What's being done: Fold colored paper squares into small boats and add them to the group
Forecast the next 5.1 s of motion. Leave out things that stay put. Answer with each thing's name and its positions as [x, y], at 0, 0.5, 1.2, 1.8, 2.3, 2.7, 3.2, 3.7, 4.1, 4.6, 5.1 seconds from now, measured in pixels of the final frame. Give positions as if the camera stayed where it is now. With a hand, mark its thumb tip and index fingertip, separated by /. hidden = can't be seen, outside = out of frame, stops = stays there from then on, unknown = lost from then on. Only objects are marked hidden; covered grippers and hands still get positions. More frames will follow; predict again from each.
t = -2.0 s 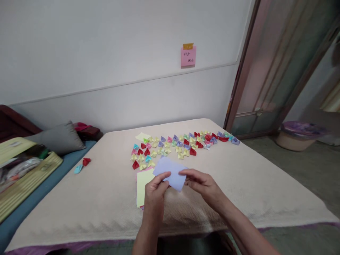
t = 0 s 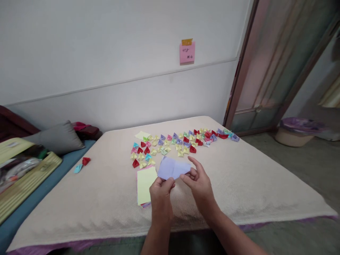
light purple paper square: [173, 169] [180, 178] [174, 174] [175, 171] [179, 171] [178, 172] [177, 173] [176, 175] [176, 176] [175, 176] [176, 179]
left hand: [173, 177]/[172, 183] [174, 178]/[173, 180] [167, 177]/[168, 170] [173, 180]/[163, 164] [174, 179]/[158, 163] [177, 179]/[164, 166] [179, 180]/[174, 172] [177, 180]/[175, 182] [176, 180]/[176, 179] [176, 180]/[175, 180] [171, 177]/[169, 176]
right hand: [183, 173]/[188, 157] [181, 182]/[180, 166] [181, 181]/[179, 180] [182, 176]/[187, 181] [183, 175]/[189, 181] [183, 175]/[189, 176] [181, 180]/[181, 165] [184, 176]/[185, 168] [184, 177]/[185, 169] [182, 177]/[187, 170] [182, 178]/[184, 176]

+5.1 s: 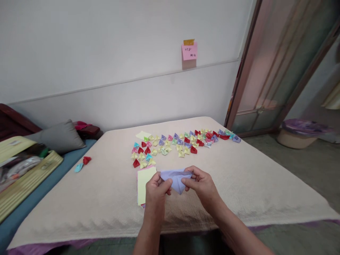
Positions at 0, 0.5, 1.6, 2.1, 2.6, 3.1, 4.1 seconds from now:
light purple paper square: [177, 179] [178, 179] [180, 180] [181, 187] [174, 185] [178, 192] [174, 186]
left hand: [172, 178]/[170, 177] [169, 181]/[171, 178] [170, 180]/[172, 182] [179, 183]/[180, 187] [167, 175]/[165, 179] [172, 176]/[168, 174] [169, 177]/[167, 175]
right hand: [183, 178]/[185, 177] [189, 180]/[185, 178] [189, 175]/[188, 177] [183, 182]/[183, 185] [184, 182]/[184, 186] [179, 187]/[182, 188] [178, 183]/[176, 185]

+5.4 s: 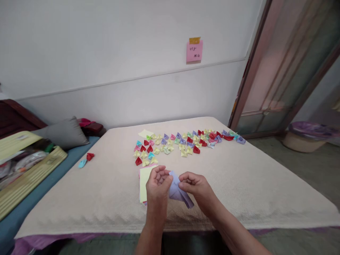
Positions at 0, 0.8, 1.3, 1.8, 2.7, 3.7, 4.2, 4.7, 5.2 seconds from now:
light purple paper square: [178, 190] [181, 193] [183, 194] [182, 195] [180, 189] [176, 182] [176, 181] [173, 179] [174, 186]
left hand: [171, 173]/[165, 168] [172, 176]/[171, 174] [174, 180]/[176, 179] [177, 181]/[176, 181] [173, 177]/[171, 183] [173, 179]/[174, 175] [170, 178]/[172, 177] [172, 179]/[175, 180] [164, 173]/[166, 171]

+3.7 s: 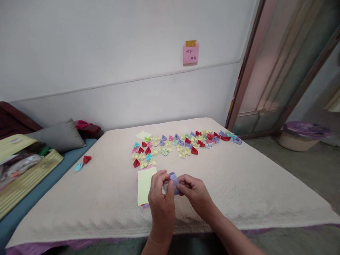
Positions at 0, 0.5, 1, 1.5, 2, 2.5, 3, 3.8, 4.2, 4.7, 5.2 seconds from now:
light purple paper square: [174, 183] [174, 183] [171, 181] [172, 188] [174, 190] [175, 191] [174, 194] [177, 201] [177, 198] [173, 185] [173, 182]
left hand: [171, 181]/[172, 177] [168, 179]/[170, 179] [170, 180]/[173, 182] [162, 174]/[164, 172] [170, 180]/[169, 179] [170, 181]/[172, 181] [168, 176]/[169, 187] [168, 187]/[169, 192] [173, 185]/[169, 194] [164, 176]/[161, 184] [164, 176]/[163, 181]
right hand: [177, 184]/[176, 187] [177, 184]/[175, 187] [175, 183]/[174, 189] [175, 185]/[175, 189] [176, 186]/[175, 191] [176, 186]/[176, 190] [174, 189]/[174, 193] [175, 194]/[177, 198] [176, 191]/[179, 196] [185, 183]/[184, 180] [185, 185]/[180, 183]

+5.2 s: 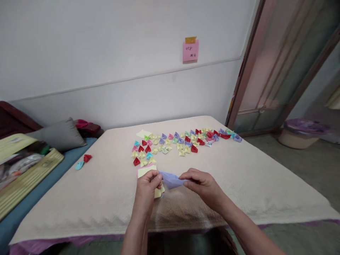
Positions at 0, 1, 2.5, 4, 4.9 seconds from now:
light purple paper square: [172, 180] [179, 189] [177, 178] [174, 173] [180, 182]
left hand: [163, 174]/[162, 179] [180, 184]/[178, 183] [171, 181]/[173, 180] [169, 175]/[163, 165] [176, 179]/[177, 178]
right hand: [184, 183]/[179, 181] [183, 181]/[184, 179] [186, 182]/[181, 181] [184, 173]/[182, 178] [183, 180]/[183, 179]

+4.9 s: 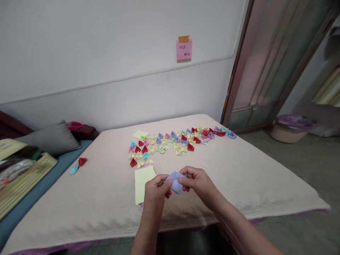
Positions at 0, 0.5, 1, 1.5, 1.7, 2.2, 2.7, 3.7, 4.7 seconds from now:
light purple paper square: [176, 181] [176, 182] [173, 180] [173, 176] [172, 175] [183, 181] [176, 179] stops
left hand: [172, 179]/[173, 178] [170, 183]/[173, 183] [172, 182]/[165, 175] [173, 177]/[172, 183] [171, 177]/[171, 180] [182, 184]/[182, 187] [173, 180]/[173, 187] [173, 179]/[173, 186] [172, 180]/[169, 171]
right hand: [178, 180]/[178, 179] [184, 182]/[179, 182] [180, 179]/[178, 178] [179, 176]/[185, 182] [178, 178]/[185, 184] [181, 174]/[184, 180] [181, 173]/[182, 179] [179, 178]/[180, 179] [180, 177]/[182, 178]

